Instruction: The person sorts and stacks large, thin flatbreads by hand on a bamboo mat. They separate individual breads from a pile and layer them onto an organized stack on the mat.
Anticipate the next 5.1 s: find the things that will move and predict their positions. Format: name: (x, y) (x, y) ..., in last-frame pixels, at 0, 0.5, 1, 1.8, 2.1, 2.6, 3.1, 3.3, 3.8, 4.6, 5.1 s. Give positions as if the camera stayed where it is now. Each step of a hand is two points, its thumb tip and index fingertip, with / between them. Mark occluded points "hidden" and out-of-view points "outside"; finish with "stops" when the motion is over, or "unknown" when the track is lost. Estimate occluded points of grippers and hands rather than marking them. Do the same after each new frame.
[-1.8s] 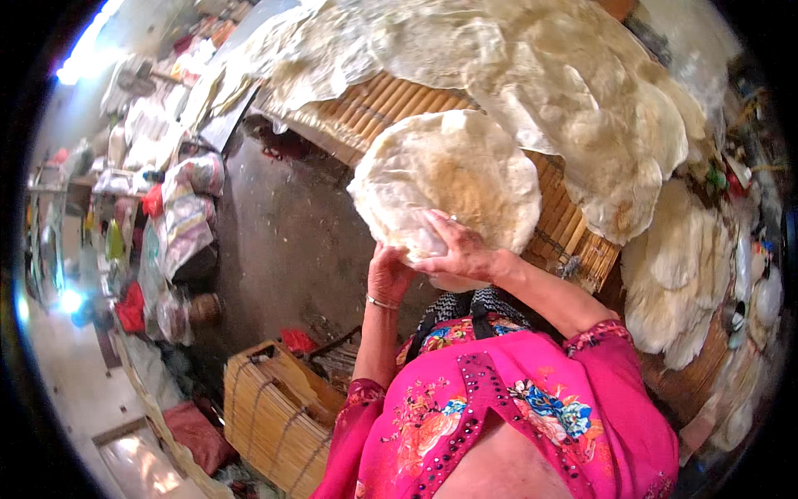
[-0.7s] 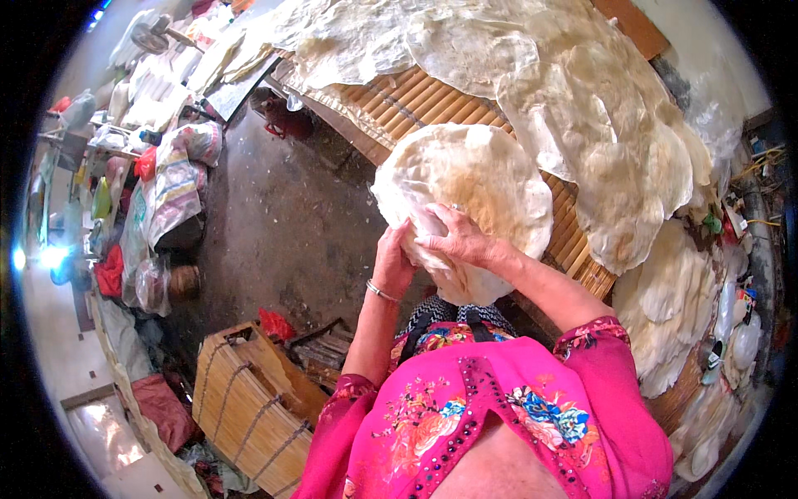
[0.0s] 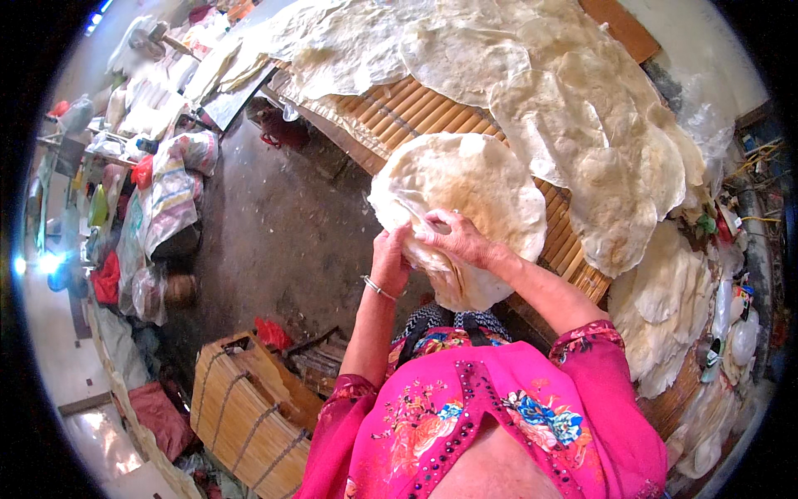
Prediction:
stack of flatbreads: (459, 210) (460, 209) (451, 226) (293, 304) (314, 296) (326, 291) (330, 298) (330, 303) (333, 306) (330, 299) (297, 309)
round thin flatbread: hidden hidden (546, 179) (410, 125) (418, 129) (399, 141) stops
left hand: (407, 224)/(413, 219) (421, 231)/(421, 221) (408, 255)/(403, 236) (268, 322)/(257, 307) (287, 308)/(274, 293) (325, 294)/(315, 277) (315, 292)/(317, 277) (314, 292)/(317, 278) (320, 294)/(323, 282) (322, 300)/(320, 283) (270, 324)/(270, 304)
right hand: (419, 241)/(427, 217) (433, 230)/(433, 227) (577, 152)/(576, 150) (465, 122)/(468, 122) (471, 164)/(469, 159) (345, 314)/(339, 268) (349, 314)/(338, 274) (344, 317)/(333, 281) (341, 317)/(338, 288) (350, 278)/(354, 279) (375, 208)/(381, 211)

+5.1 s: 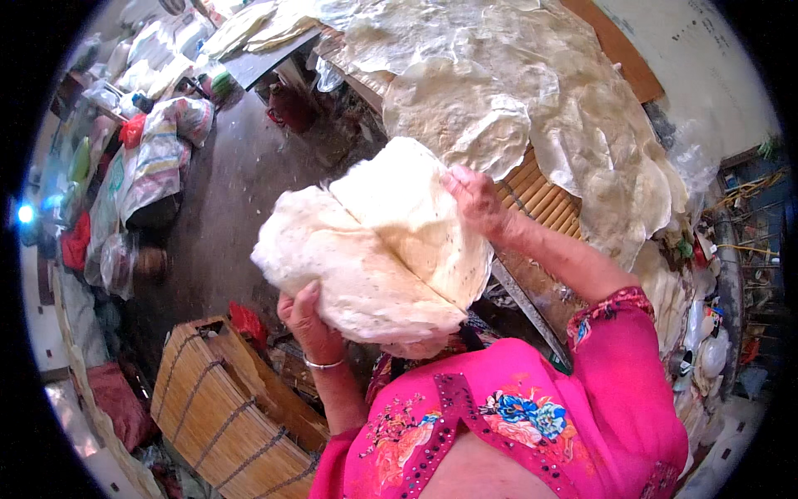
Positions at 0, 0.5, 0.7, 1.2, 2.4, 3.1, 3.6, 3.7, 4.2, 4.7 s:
stack of flatbreads: (343, 274) (367, 296) (366, 312) (443, 326) (506, 366) (448, 429) (389, 437) (378, 431) (336, 334) (344, 291)
round thin flatbread: (418, 212) (495, 170) (511, 201) (530, 200) stops
creased thin flatbread: hidden hidden hidden hidden (591, 352) (572, 371) (431, 326) (378, 262) (352, 60) (366, 44)
left hand: (309, 290)/(307, 268) (281, 352)/(284, 328) (300, 361)/(300, 342) (397, 356)/(385, 342) (494, 377)/(489, 367) (417, 453)/(406, 441) (361, 460)/(344, 448) (350, 457)/(329, 442) (305, 375)/(292, 372) (308, 321)/(295, 310)
right hand: (443, 179)/(444, 184) (579, 146)/(578, 159) (573, 197)/(576, 205) (541, 259)/(538, 248) (551, 329)/(543, 323) (558, 315)/(552, 315) (370, 242)/(376, 242) (331, 163)/(334, 170) (399, 57)/(397, 64) (349, 222)/(342, 214)

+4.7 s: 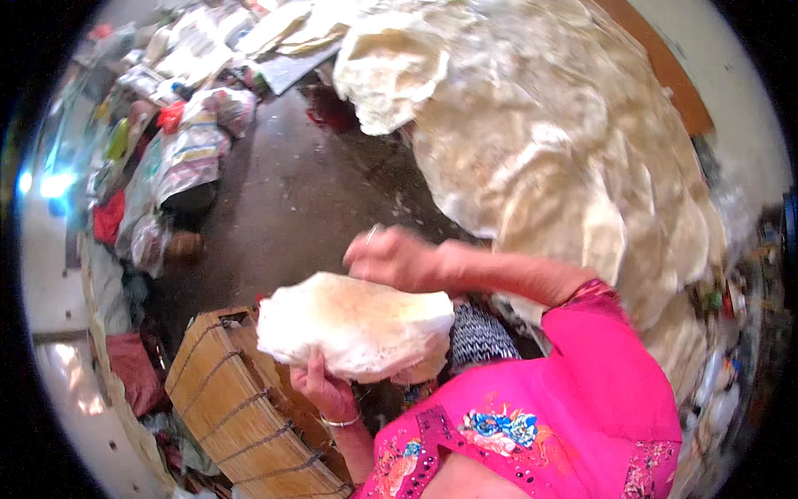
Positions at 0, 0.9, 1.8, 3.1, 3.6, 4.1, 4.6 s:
stack of flatbreads: (355, 328) (388, 420) (257, 471) (322, 455) (292, 459) stops
round tan flatbread: hidden hidden hidden (291, 458) (244, 460) (407, 410) (491, 382)
left hand: (317, 354)/(307, 341) (398, 457)/(397, 452) outside (321, 488)/(319, 484) outside/(276, 494) (370, 467)/(385, 450) (468, 450)/(484, 432)
right hand: (363, 268)/(358, 256) (432, 481)/(424, 456) outside (288, 462)/(290, 460) (268, 497)/(267, 497) (414, 492)/(409, 484) (485, 481)/(518, 458)

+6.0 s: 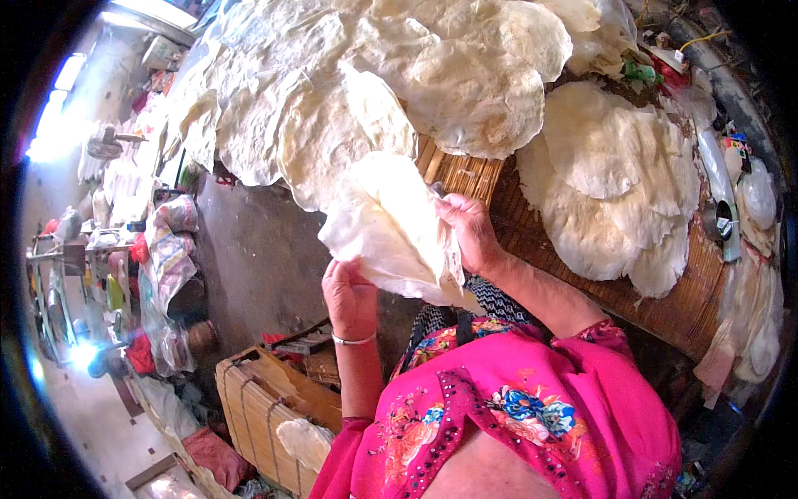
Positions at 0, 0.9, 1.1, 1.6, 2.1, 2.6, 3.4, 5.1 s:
round thin flatbread: (343, 131) (343, 131) (343, 131) (343, 131) (325, 147) (256, 293) (304, 355) (363, 167)
round tan flatbread: (411, 218) (448, 205) stops
pale white flatbread: (374, 247) (300, 342) (280, 356) (329, 343) (321, 380) (242, 328) (285, 352) (282, 364)
left hand: (354, 260)/(352, 248) (238, 373)/(250, 350) (243, 378)/(245, 357) (279, 383)/(277, 365) (300, 406)/(293, 395) (269, 350)/(260, 341) (251, 348)/(266, 341) (226, 401)/(227, 377)
right hand: (439, 200)/(430, 213) (503, 158)/(513, 168) (503, 154)/(513, 163) (452, 132)/(449, 129) (376, 102)/(385, 102) (271, 337)/(263, 331) (262, 355)/(272, 348) (393, 99)/(394, 101)

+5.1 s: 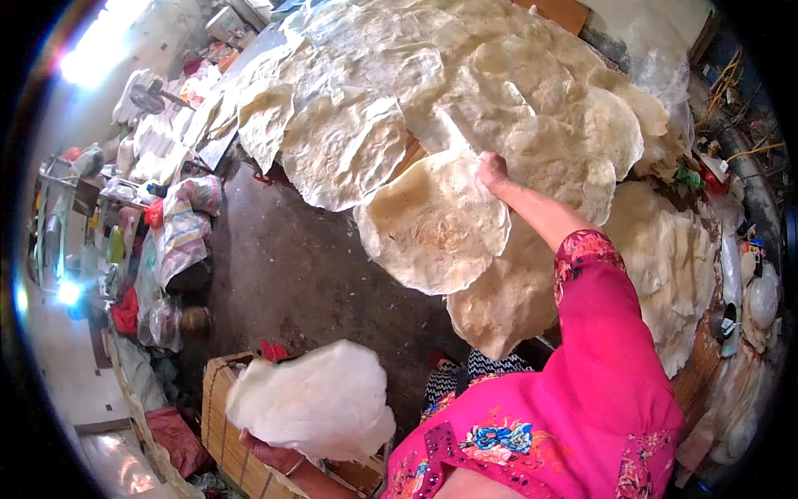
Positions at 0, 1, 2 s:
round thin flatbread: (433, 222) (438, 201) hidden
pale white flatbread: (314, 402) (381, 290) (548, 206)
left hand: (246, 427)/(250, 403) (341, 283)/(348, 286) (474, 189)/(477, 202)
right hand: (477, 162)/(476, 164) (446, 305)/(423, 274) (570, 146)/(566, 147)

